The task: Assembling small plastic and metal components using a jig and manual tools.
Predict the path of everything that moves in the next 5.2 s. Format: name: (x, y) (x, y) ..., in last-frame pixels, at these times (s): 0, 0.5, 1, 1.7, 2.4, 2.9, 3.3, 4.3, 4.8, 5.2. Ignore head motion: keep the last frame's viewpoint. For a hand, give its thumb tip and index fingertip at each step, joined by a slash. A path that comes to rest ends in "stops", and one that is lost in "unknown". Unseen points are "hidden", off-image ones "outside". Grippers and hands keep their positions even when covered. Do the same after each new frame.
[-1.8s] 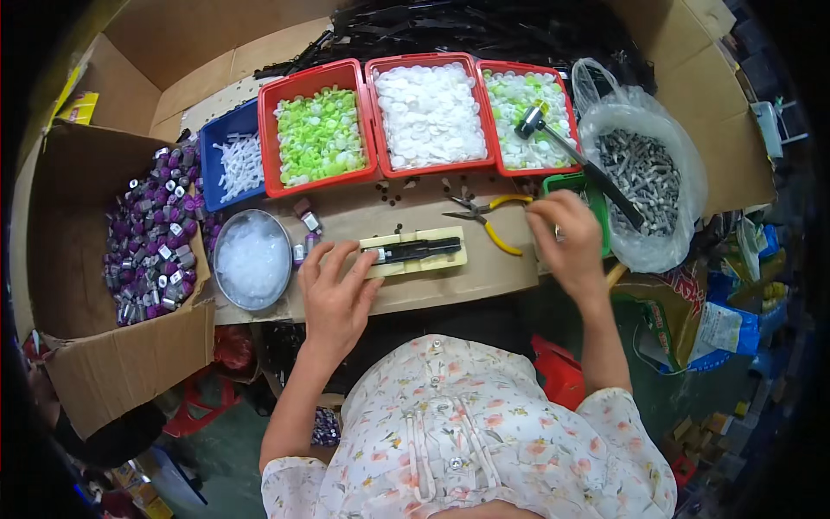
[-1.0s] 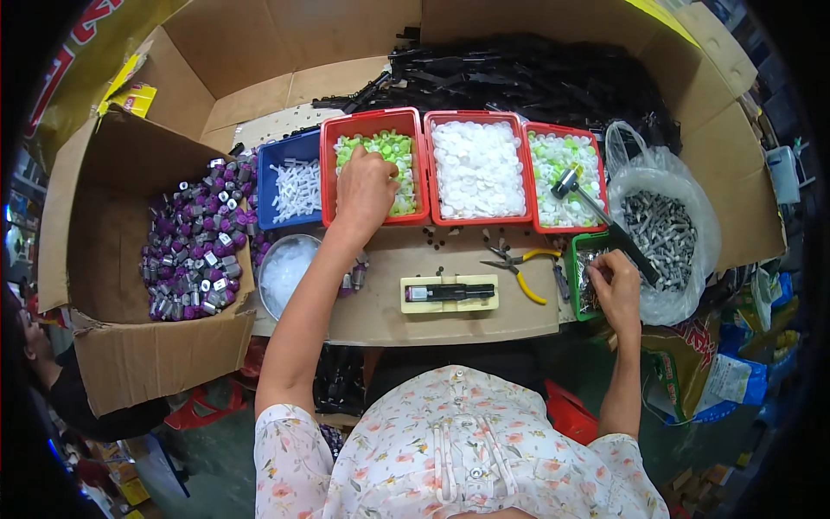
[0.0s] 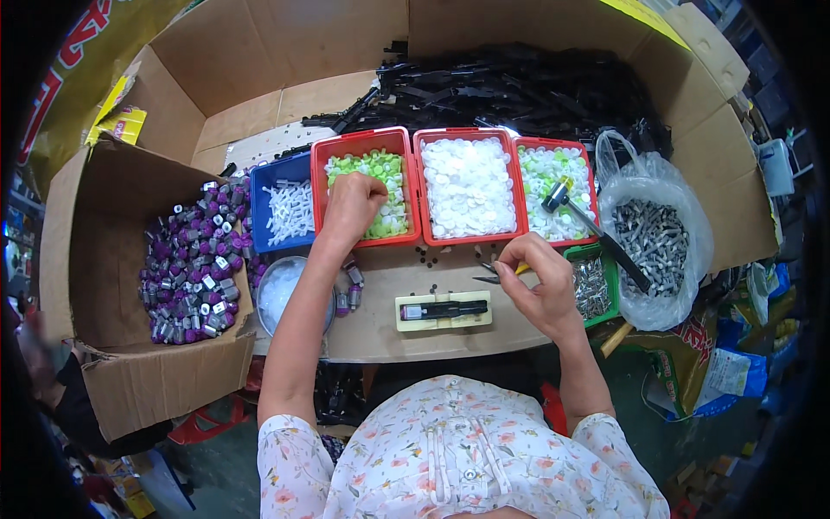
small white plastic gear: hidden (438, 248) (441, 273) (444, 291) (439, 296) (442, 297) (447, 301) (438, 311) (430, 310) (428, 309)
thin metal axle pin: (494, 259) (447, 257) (448, 268) (450, 282) (449, 292) (449, 300) (448, 298) (436, 306) (432, 307) hidden
left hand: (382, 197)/(382, 191) (430, 242)/(432, 239) (435, 264)/(435, 259) (434, 290)/(440, 282) (443, 308)/(438, 285) (444, 310)/(443, 282) (444, 315)/(442, 279) (434, 326)/(430, 299) (424, 332)/(427, 317) (430, 333)/(429, 314)
right hand: (503, 266)/(507, 260) (458, 261)/(462, 253) (451, 279)/(452, 273) (455, 289)/(454, 277) (455, 303)/(453, 294) (457, 301)/(454, 289) (457, 301)/(459, 292) (451, 315)/(448, 305) (445, 311)/(438, 303) (444, 312)/(438, 304)

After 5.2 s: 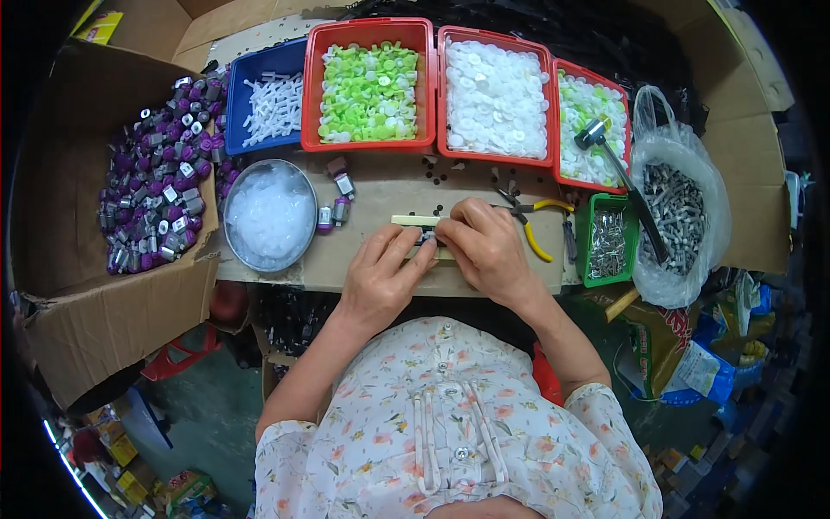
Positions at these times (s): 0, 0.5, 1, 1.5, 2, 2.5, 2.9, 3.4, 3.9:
flat white plastic gear: hidden hidden hidden hidden hidden (471, 121) (495, 142) (492, 149) (494, 183)
thin metal axle pin: hidden hidden hidden hidden (501, 156) (493, 132) (503, 143) (498, 167) (492, 191)
left hand: (427, 265)/(429, 243) (429, 262)/(430, 242) (463, 151)/(463, 138) (455, 122)/(457, 118) (462, 127)/(457, 127) (471, 117)/(461, 115) (492, 134)/(490, 134) (483, 146)/(485, 143) (481, 190)/(483, 172)
right hand: (447, 242)/(442, 231) (493, 232)/(491, 223) (607, 230)/(610, 223) (610, 228)/(614, 224) (507, 174)/(513, 163) (499, 146)/(506, 137) (505, 152)/(514, 143) (497, 162)/(506, 150) (498, 191)/(503, 179)

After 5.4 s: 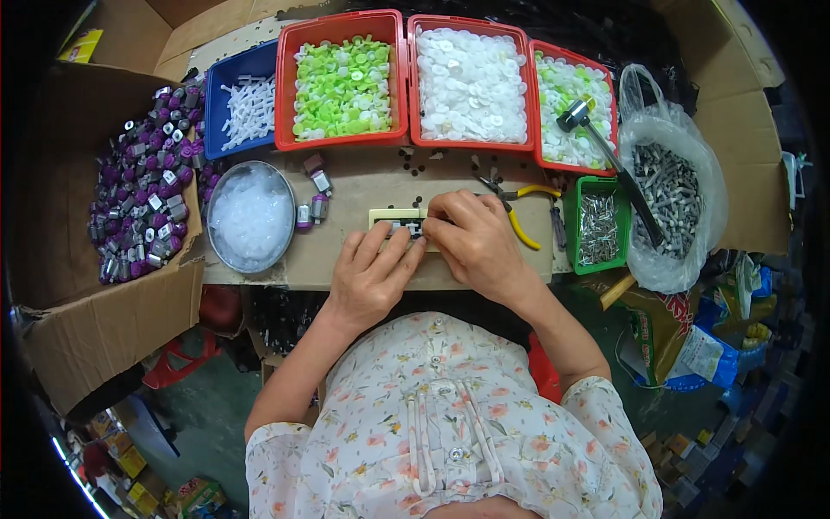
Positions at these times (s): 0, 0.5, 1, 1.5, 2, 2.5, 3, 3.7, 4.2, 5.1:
small white plastic gear: hidden hidden hidden hidden hidden hidden (521, 165) (521, 187) (500, 209) (466, 222)
thin metal axle pin: hidden hidden hidden hidden hidden (593, 201) (530, 176) (513, 187) (501, 196) hidden
left hand: (409, 260)/(419, 242) (408, 256)/(412, 238) (415, 251)/(417, 238) (414, 259)/(419, 245) (524, 180)/(543, 172) (557, 142)/(560, 141) (513, 160)/(513, 154) (507, 193)/(518, 181) (485, 197)/(492, 191) (470, 243)/(469, 213)
right hand: (436, 239)/(431, 228) (434, 244)/(431, 231) (434, 230)/(433, 223) (522, 219)/(522, 201) (596, 218)/(601, 216) (599, 209)/(604, 205) (537, 189)/(540, 174) (521, 201)/(525, 186) (515, 208)/(515, 191) (481, 232)/(483, 220)

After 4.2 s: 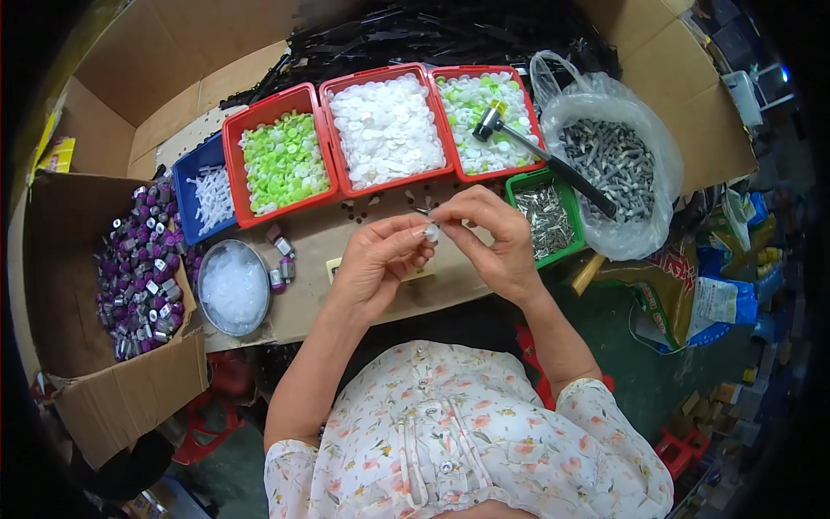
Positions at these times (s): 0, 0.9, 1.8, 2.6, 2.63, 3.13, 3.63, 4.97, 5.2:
small white plastic gear: (432, 232) (406, 252) (387, 263) (384, 265) (384, 265) hidden hidden hidden hidden
thin metal axle pin: (429, 221) hidden (387, 257) (383, 259) (384, 259) hidden hidden hidden hidden
left hand: (416, 226)/(423, 219) (415, 269)/(408, 243) (378, 296)/(367, 270) (388, 294)/(385, 275) (388, 293)/(385, 274) (379, 292)/(380, 278) (376, 294)/(375, 277) (229, 183)/(223, 172) (230, 178)/(225, 171)
right hand: (444, 228)/(437, 213) (422, 257)/(417, 247) (400, 263)/(396, 255) (397, 267)/(389, 256) (398, 267)/(389, 255) (397, 285)/(386, 266) (593, 153)/(601, 153) (607, 154)/(611, 150) (609, 156)/(612, 150)

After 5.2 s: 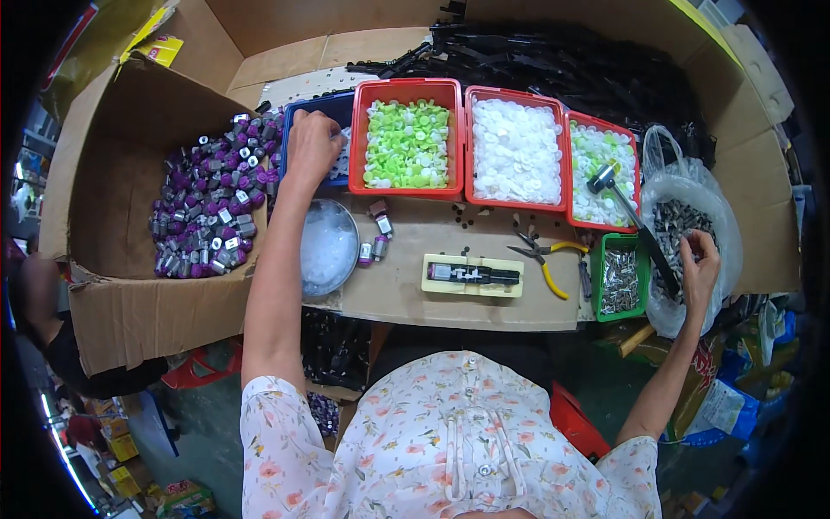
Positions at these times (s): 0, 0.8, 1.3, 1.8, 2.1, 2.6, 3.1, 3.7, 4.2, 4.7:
white plastic plunger rod: hidden hidden (391, 244) (458, 265) (454, 268) (447, 273) (464, 271) (475, 271) (478, 273) (465, 272)
gray plastic cylinder: hidden hidden (520, 258) (490, 273) (482, 274) (485, 274) (489, 278) (494, 275) stops
left hand: (339, 139)/(335, 130) (310, 238)/(315, 231) (368, 246)/(372, 233) (440, 268)/(445, 253) (438, 269)/(441, 256) (453, 273)/(455, 255) (460, 274)/(462, 265) (467, 273)/(470, 265) (472, 286)/(479, 264) (454, 283)/(455, 257)
right hand: (685, 238)/(688, 234) (647, 226)/(648, 213) (527, 267)/(533, 247) (497, 286)/(500, 268) (491, 287)/(493, 270) (495, 283)/(494, 268) (496, 285)/(493, 273) (504, 298)/(510, 270) (509, 298)/(512, 275) (516, 294)/(518, 275)

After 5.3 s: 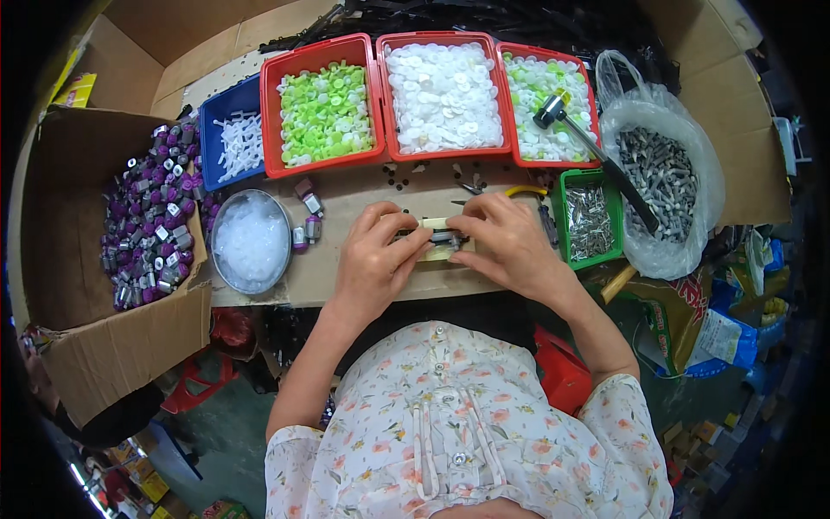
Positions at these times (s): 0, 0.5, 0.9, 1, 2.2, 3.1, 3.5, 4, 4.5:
black plastic housing cover: hidden hidden hidden hidden (434, 185) (411, 241) (428, 237) stops
small mallet with black grip: (599, 156) (599, 156) (599, 156) (599, 156) (599, 156) (599, 156) (599, 156) (598, 157) (543, 231)
left hand: (421, 248)/(424, 230) (423, 247)/(425, 235) (423, 248)/(424, 235) (425, 249)/(425, 233) (374, 192)/(378, 163) (356, 237)/(345, 213) (415, 257)/(414, 236) (411, 262)/(423, 241) (413, 258)/(423, 236)
right hand: (459, 255)/(456, 228) (461, 254)/(464, 233) (465, 251)/(468, 232) (476, 196)/(477, 175) (442, 202)/(437, 164) (438, 252)/(436, 225) (439, 253)/(433, 224) (603, 162)/(607, 151) (553, 246)/(552, 226)

